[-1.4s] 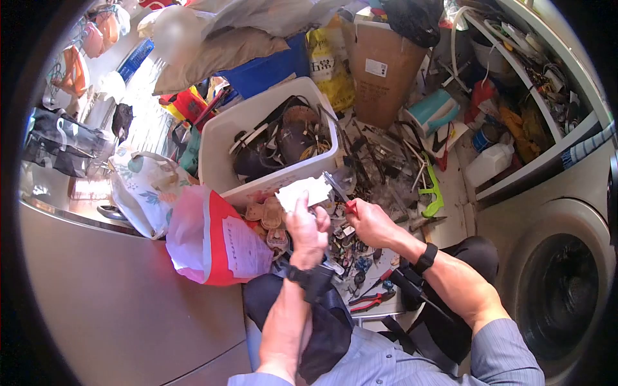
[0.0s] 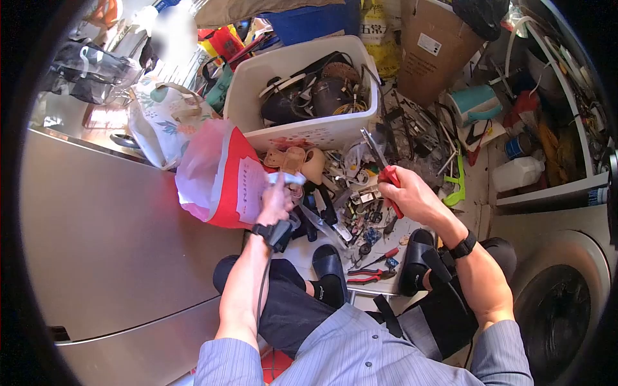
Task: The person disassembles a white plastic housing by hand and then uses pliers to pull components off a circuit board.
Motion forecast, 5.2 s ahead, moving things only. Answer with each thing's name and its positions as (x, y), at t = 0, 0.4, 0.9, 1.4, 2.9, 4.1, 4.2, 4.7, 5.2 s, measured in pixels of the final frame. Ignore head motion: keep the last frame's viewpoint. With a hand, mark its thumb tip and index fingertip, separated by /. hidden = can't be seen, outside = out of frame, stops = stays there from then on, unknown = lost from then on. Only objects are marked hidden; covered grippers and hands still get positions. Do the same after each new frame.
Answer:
red-handled long-nose pliers: (386, 171) (378, 192) (381, 198) (401, 168) (405, 267) (393, 289) (399, 257) (387, 195) (385, 203)
white plastic housing plate: (287, 179) (291, 163) stops
small narrow circuit strip: hidden hidden (350, 163) (355, 177) (373, 295) (366, 258) (365, 255) (356, 236) (364, 216)
left hand: (280, 172)/(283, 187) (316, 173)/(326, 176) (349, 163)/(362, 168) (346, 161)/(358, 176) (382, 303)/(383, 304) (373, 283)/(368, 285) (372, 259)/(368, 268) (359, 237)/(364, 239) (365, 223)/(365, 218)
right hand: (384, 186)/(386, 189) (376, 210)/(378, 212) (383, 215)/(375, 218) (389, 183)/(388, 180) (401, 277)/(398, 283) (392, 298)/(391, 299) (392, 268)/(395, 274) (380, 203)/(379, 209) (372, 215)/(377, 226)

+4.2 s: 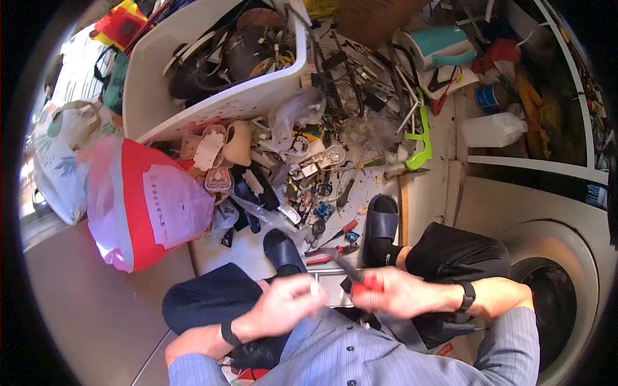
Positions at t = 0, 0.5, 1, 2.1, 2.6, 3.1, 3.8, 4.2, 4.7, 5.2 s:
red-handled long-nose pliers: (360, 282) (334, 194) (329, 234) (368, 247) (361, 247) (358, 250) (360, 252) (359, 253) stops
small narrow circuit strip: (315, 289) (299, 263) (301, 251) (328, 271) (325, 275) (323, 275) (325, 279) stops
left hand: (324, 295)/(321, 302) (302, 266)/(311, 263) (304, 260)/(303, 248) (326, 278)/(329, 258) (327, 286)/(327, 264) (319, 280)/(320, 261) (323, 287)/(324, 266) (329, 288)/(326, 268) (327, 288)/(329, 271) (324, 284)/(329, 268)
right hand: (352, 300)/(358, 303) (324, 208)/(324, 214) (312, 256)/(323, 264) (345, 275)/(337, 274) (343, 277)/(331, 273) (343, 283)/(334, 285) (347, 285)/(334, 286) (348, 286)/(336, 289) (346, 287)/(339, 295) (344, 293)/(336, 292)

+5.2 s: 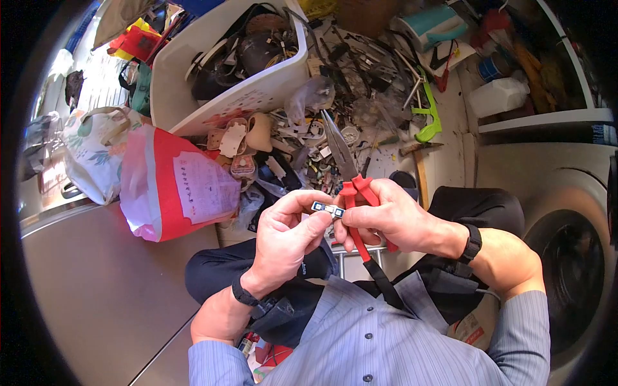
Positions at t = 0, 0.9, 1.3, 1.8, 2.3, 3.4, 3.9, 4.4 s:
red-handled long-nose pliers: (354, 182) (358, 181) (359, 181) (366, 178) stops
small narrow circuit strip: (328, 209) (328, 209) (330, 214) (336, 213) (344, 210) (338, 214) stops
left hand: (325, 213)/(330, 201) (326, 213)/(326, 201) (329, 221)/(328, 206) (334, 224)/(334, 210) (340, 218)/(337, 211) (320, 209)/(332, 206) stops
right hand: (342, 216)/(337, 221) (344, 207)/(336, 216) (346, 214)/(338, 221) (349, 213)/(339, 211) (357, 209)/(347, 209) (349, 210)/(344, 219) stops

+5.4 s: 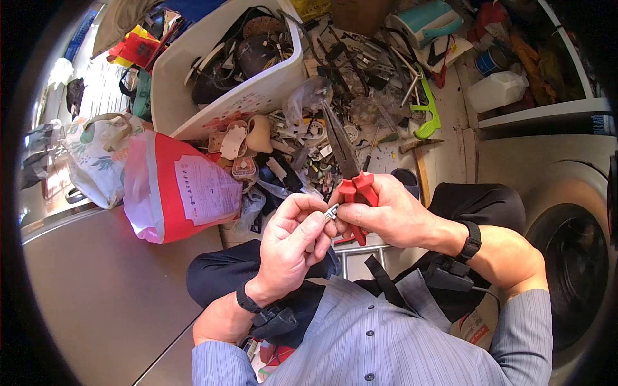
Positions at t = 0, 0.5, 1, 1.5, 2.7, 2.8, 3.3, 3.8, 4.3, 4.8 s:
red-handled long-nose pliers: (354, 180) (356, 180) (366, 161) (364, 157) (345, 202) (344, 209) (365, 131) (424, 90) (415, 77) (413, 84)
small narrow circuit strip: (330, 212) (332, 210) (333, 192) (332, 191) (342, 228) (344, 233) (337, 208) hidden hidden hidden
small narrow circuit strip: (312, 243) (313, 244) (311, 224) (307, 209) (328, 227) (335, 233) (330, 211) hidden hidden hidden
left hand: (315, 212)/(323, 204) (318, 212)/(327, 207) (320, 236)/(319, 190) (319, 217)/(316, 185) (335, 239)/(343, 206) (339, 242)/(348, 211) (330, 223)/(339, 189) (322, 182)/(325, 178) (309, 131)/(312, 130) (310, 149)/(313, 147)
right hand: (341, 214)/(337, 218) (341, 212)/(337, 217) (349, 189)/(346, 194) (348, 187)/(345, 190) (354, 222)/(351, 212) (353, 227)/(351, 215) (362, 150)/(370, 152) (410, 114)/(411, 128) (395, 95)/(392, 102) (395, 101)/(392, 112)

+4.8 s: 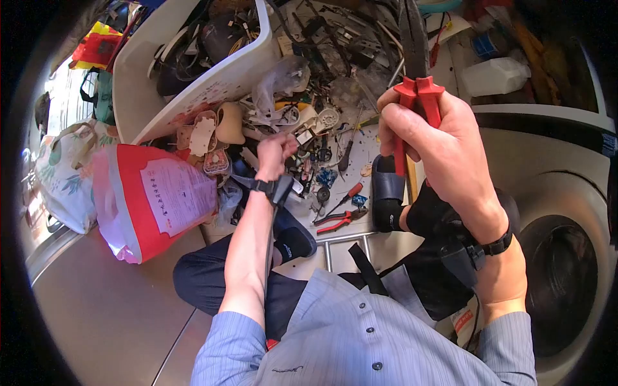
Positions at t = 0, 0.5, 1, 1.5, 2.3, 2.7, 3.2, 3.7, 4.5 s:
red-handled long-nose pliers: (418, 87) (416, 102) (392, 114) (296, 262) (302, 77) (289, 96) (281, 104) (286, 107) (291, 104)
blue circuit board with metal shield: (326, 178) (333, 175) (328, 175) (226, 300) (219, 147) (214, 153) (217, 160) (221, 162) (222, 156)
left hand: (285, 138)/(289, 135) (334, 178)/(328, 174) (317, 178)/(322, 177) (174, 296)/(200, 256) (189, 165)/(212, 121) (217, 175)/(214, 137) (164, 139)/(241, 128) (159, 142)/(242, 131) (169, 140)/(233, 133)
right hand: (391, 110)/(386, 122) (388, 129)/(383, 129) (377, 154)/(376, 163) (250, 319)/(256, 275) (249, 134)/(252, 120) (244, 150)/(247, 142) (250, 142)/(236, 161) (248, 148)/(239, 165) (262, 132)/(247, 148)

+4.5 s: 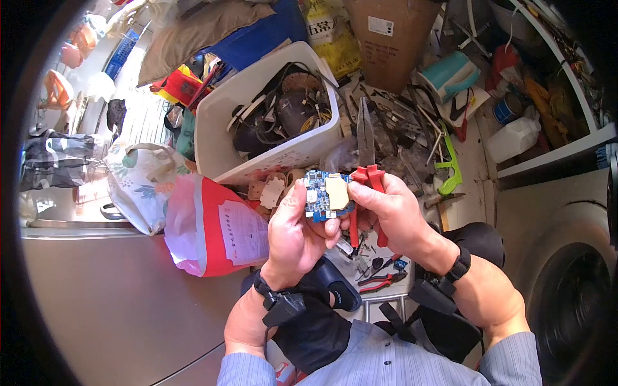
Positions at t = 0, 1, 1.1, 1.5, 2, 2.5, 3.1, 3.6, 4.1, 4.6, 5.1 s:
red-handled long-nose pliers: (367, 173) (364, 177) (366, 175) (367, 175) (366, 177) (367, 176) (381, 172) (378, 175) (367, 187) (351, 200) (346, 205)
blue circuit board with metal shield: (327, 195) (327, 197) (328, 197) (330, 196) (327, 194) (325, 195) (329, 192) (330, 195) (321, 209) (313, 217) (315, 225)
left hand: (293, 180)/(333, 184) (290, 186)/(324, 185) (296, 189)/(325, 185) (301, 186)/(330, 183) (291, 180)/(334, 181) (285, 183)/(330, 182) (294, 187)/(326, 177) (295, 186)/(336, 181) (285, 195)/(331, 194) (281, 201)/(326, 206) (303, 220)/(313, 212)
right hand: (354, 184)/(342, 192) (339, 212)/(336, 194) (340, 213)/(339, 194) (343, 215)/(340, 198) (349, 208)/(339, 196) (353, 204)/(341, 200) (353, 194)/(353, 187) (356, 195)/(351, 194) (348, 210)/(344, 213) (335, 223)/(334, 229) (327, 228)/(331, 228)

